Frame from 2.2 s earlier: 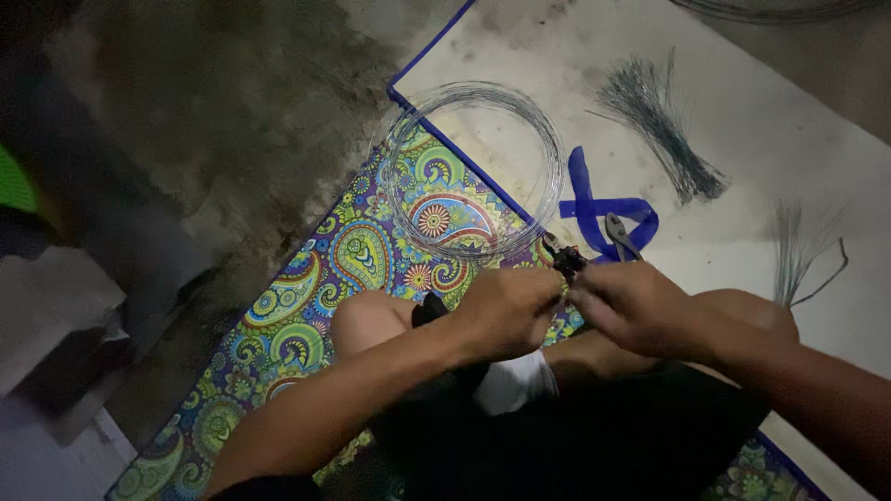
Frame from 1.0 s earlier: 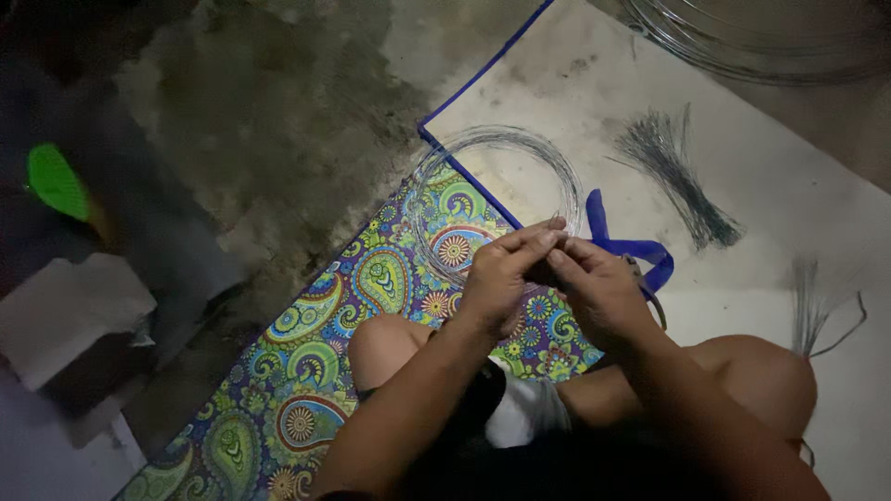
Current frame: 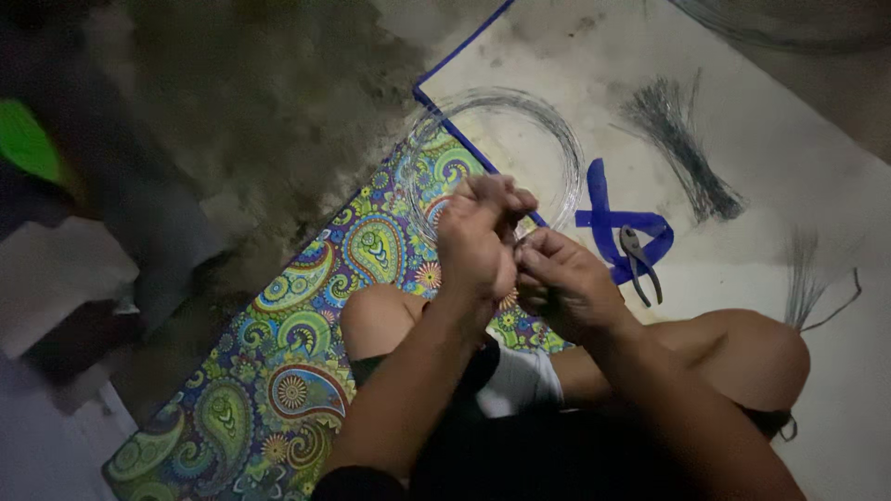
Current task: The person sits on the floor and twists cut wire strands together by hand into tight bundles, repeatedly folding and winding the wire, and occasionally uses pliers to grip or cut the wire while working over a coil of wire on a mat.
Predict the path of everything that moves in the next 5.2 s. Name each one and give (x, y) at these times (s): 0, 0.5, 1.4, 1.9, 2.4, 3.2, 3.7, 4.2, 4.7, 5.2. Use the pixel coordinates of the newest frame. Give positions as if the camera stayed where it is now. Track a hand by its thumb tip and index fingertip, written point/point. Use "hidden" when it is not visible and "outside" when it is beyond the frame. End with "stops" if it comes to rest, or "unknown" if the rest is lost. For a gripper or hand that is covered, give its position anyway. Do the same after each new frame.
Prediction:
thin twisted wire strand: (517, 239) (484, 240) (449, 253) (431, 274) (444, 259) (455, 220) (498, 261) (492, 263) (493, 288) (507, 299)
left hand: (505, 183)/(498, 184) (416, 120)/(439, 125) (314, 147)/(330, 143) (321, 185)/(339, 174) (351, 173)/(366, 170) (314, 143)/(336, 129) (482, 283)/(485, 274) (457, 289)/(465, 274) (425, 328)/(433, 330) (501, 309)/(497, 312)
right hand: (533, 248)/(526, 254) (521, 295)/(516, 297) (512, 295)/(508, 292) (485, 325)/(483, 316) (491, 317)/(493, 326) (539, 265)/(538, 262) (506, 275)/(507, 266) (534, 269)/(530, 258) (553, 270)/(550, 264) (524, 310)/(518, 298)

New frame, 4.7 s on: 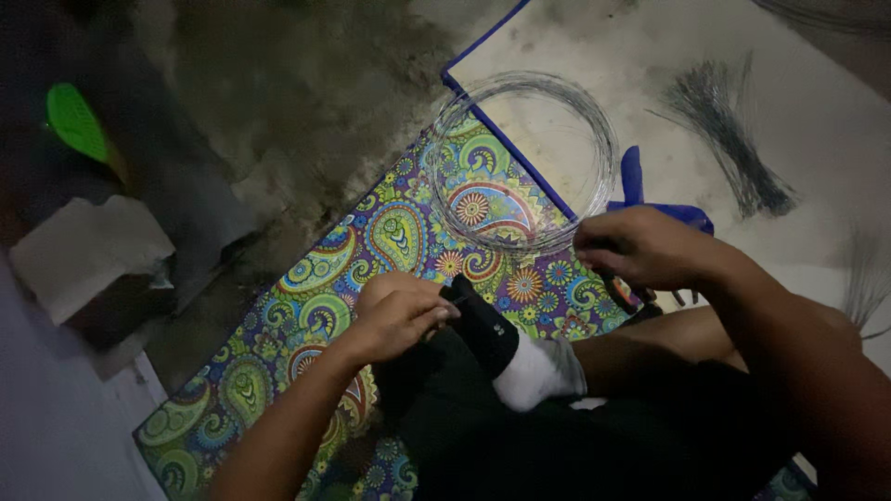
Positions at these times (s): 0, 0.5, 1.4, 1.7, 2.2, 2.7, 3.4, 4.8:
thin twisted wire strand: (515, 278) (529, 290) (532, 270) (532, 267) (516, 244) (494, 224) (456, 242) (483, 298)
left hand: (444, 316)/(453, 319) (523, 300)/(518, 303) (520, 280)/(522, 286) (525, 282)/(523, 284) (504, 216)/(499, 223) (456, 143)/(473, 142) (308, 106)/(337, 110) (464, 322)/(468, 317)
right hand: (579, 262)/(576, 255) (546, 301)/(541, 290) (545, 279)/(543, 264) (545, 279)/(545, 267) (526, 251)/(521, 249) (502, 252)/(493, 240) (511, 291)/(506, 296) (501, 316)/(494, 306)

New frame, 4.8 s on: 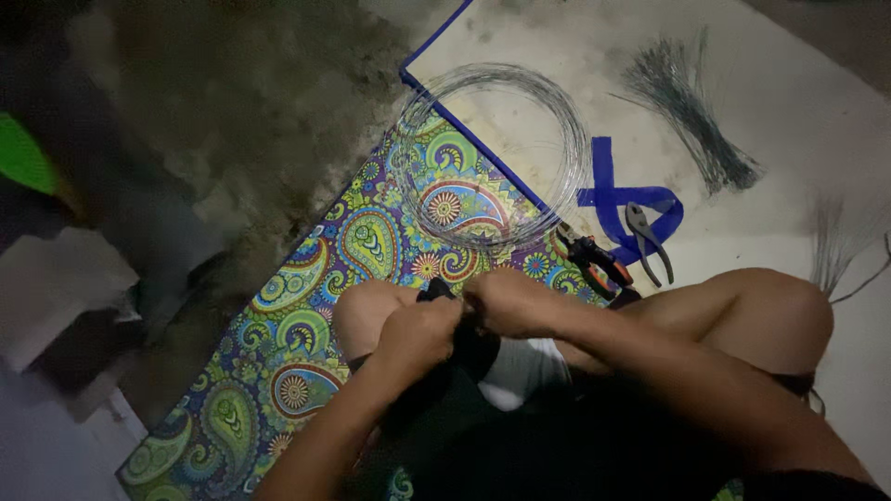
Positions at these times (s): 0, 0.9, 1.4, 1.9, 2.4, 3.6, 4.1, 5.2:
black and orange wire cutters: (589, 256) (589, 256) (584, 254) (580, 252) (590, 226) (522, 264) (523, 265) (591, 222)
thin twisted wire strand: (464, 298) (488, 282) (497, 259) (461, 223) (472, 220) (475, 235) (476, 237) (488, 215)
left hand: (447, 323)/(451, 319) (478, 311)/(476, 296) (489, 290)/(491, 278) (457, 220)/(452, 229) (465, 217)/(460, 227) (466, 233)/(455, 242) (466, 236)/(460, 243) (477, 203)/(492, 213)
right hand: (483, 315)/(475, 305) (500, 291)/(512, 288) (506, 269)/(508, 266) (576, 277)/(599, 252) (571, 239)/(562, 241) (525, 296)/(506, 279) (529, 299)/(509, 272) (571, 228)/(599, 217)

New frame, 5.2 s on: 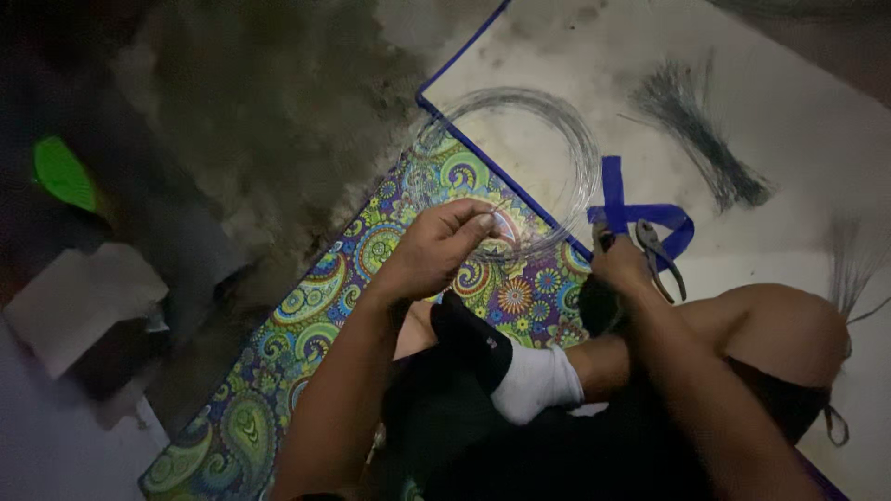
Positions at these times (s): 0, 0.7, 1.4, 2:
thin twisted wire strand: (501, 232) (555, 248) (556, 245) (560, 261)
left hand: (490, 221)/(505, 230) (545, 266)/(545, 261) (541, 267)/(545, 244) (555, 275)/(563, 273)
right hand: (583, 245)/(611, 234) (568, 243)/(568, 252) (566, 238)/(571, 249) (567, 255)/(562, 258)

